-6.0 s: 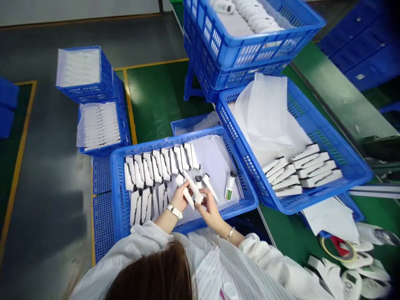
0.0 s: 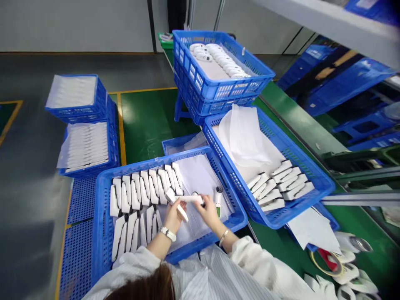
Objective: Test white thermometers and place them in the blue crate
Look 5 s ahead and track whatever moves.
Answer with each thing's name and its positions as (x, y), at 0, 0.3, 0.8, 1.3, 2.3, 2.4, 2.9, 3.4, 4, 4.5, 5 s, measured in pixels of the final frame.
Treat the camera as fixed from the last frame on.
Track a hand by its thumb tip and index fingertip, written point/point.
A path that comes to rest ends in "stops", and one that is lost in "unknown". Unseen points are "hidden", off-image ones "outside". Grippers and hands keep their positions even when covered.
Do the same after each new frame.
white thermometer: (177, 205) (183, 181) (184, 168) (180, 167) (183, 174) (183, 174) (183, 174) hidden hidden hidden hidden
white thermometer: (190, 199) (194, 201) (199, 207) (197, 205) (209, 189) (205, 187) (187, 179) hidden hidden hidden hidden
white thermometer: (218, 202) (218, 202) (218, 202) (218, 202) (218, 207) (211, 200) (194, 170) (183, 168) hidden hidden hidden
white thermometer: hidden hidden hidden hidden hidden hidden hidden (314, 290) outside outside outside
white thermometer: hidden hidden hidden hidden hidden hidden hidden hidden (277, 290) (277, 290) (231, 235)
left hand: (178, 198)/(180, 198) (190, 183)/(189, 182) (195, 172)/(190, 164) (195, 180)/(194, 176) (208, 192)/(209, 185) (202, 195)/(205, 188) (187, 219)/(195, 210) (187, 233)/(191, 230) (260, 246)/(258, 245) (316, 296)/outside (290, 275)/(280, 272)
right hand: (195, 201)/(197, 196) (198, 213)/(201, 203) (208, 214)/(207, 210) (201, 213)/(202, 209) (217, 202)/(212, 202) (208, 192)/(202, 193) (192, 170)/(192, 168) (187, 177)/(194, 174) outside/(314, 293) outside (328, 288)/(314, 283)

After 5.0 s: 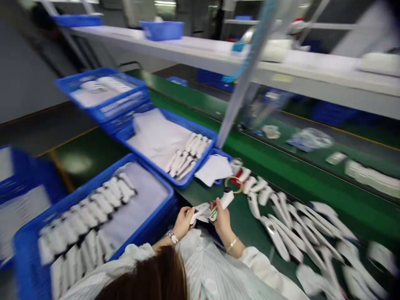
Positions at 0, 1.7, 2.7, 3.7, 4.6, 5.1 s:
white thermometer: hidden (249, 202) (247, 227) hidden hidden (297, 256)
white thermometer: hidden (267, 229) (290, 233) hidden hidden (332, 270)
left hand: (192, 207)/(193, 210) (189, 207)/(191, 206) (239, 221)/(239, 230) unknown

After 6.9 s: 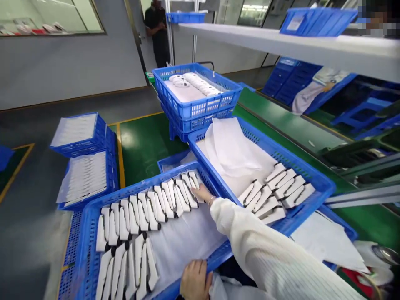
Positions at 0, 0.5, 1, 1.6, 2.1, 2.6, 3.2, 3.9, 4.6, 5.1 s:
white thermometer: hidden hidden outside outside outside (212, 211) (191, 179) (189, 175) hidden hidden
white thermometer: hidden hidden outside outside outside (218, 212) (198, 178) (197, 174) hidden hidden
left hand: (213, 272)/(211, 266) (205, 215)/(203, 215) (233, 224)/(226, 218) outside outside unknown
right hand: (193, 187)/(194, 186) (211, 212)/(210, 209) outside outside outside (210, 213)/(210, 211) (196, 183)/(198, 182) (196, 196)/(197, 184) outside outside

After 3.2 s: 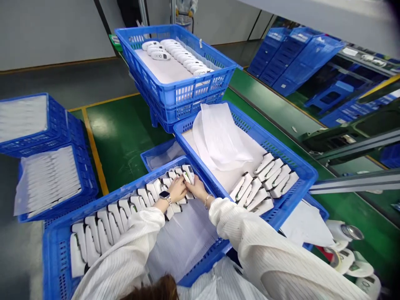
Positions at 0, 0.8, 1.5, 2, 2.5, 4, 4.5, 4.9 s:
white thermometer: hidden hidden hidden outside outside (153, 267) (150, 255) (140, 266)
white thermometer: hidden hidden hidden outside outside (190, 234) (165, 234) (155, 242)
left hand: (187, 190)/(187, 184) (194, 180)/(193, 170) (257, 240)/(253, 230) outside outside (158, 254)/(159, 251) (169, 264)/(167, 250) (156, 292)/(156, 280)
right hand: (187, 181)/(189, 178) (188, 195)/(188, 181) outside outside outside (192, 246)/(194, 240) (165, 242)/(169, 234) (154, 252)/(158, 244)

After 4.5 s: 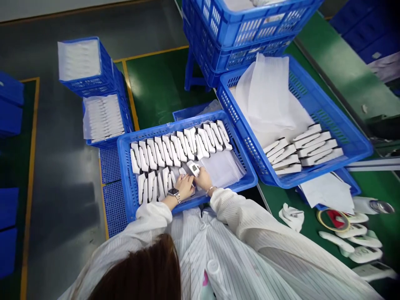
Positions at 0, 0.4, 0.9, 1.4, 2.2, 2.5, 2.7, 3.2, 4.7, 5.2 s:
white thermometer: (194, 169) (187, 171) (190, 168) (290, 266) outside (338, 277) (270, 224) (179, 181) hidden hidden
white thermometer: hidden hidden hidden outside outside outside (369, 286) hidden hidden hidden
left hand: (197, 185)/(196, 178) (187, 196)/(187, 192) (190, 189)/(188, 184) (284, 264)/(282, 257) outside outside/(336, 274) (271, 236)/(264, 224) (183, 183)/(182, 177) (193, 176)/(193, 167) unknown
right hand: (195, 173)/(197, 171) (187, 176)/(189, 173) (186, 174)/(188, 173) (301, 283)/(302, 265) outside/(375, 298) (373, 291)/(340, 268) (285, 227)/(273, 218) unknown

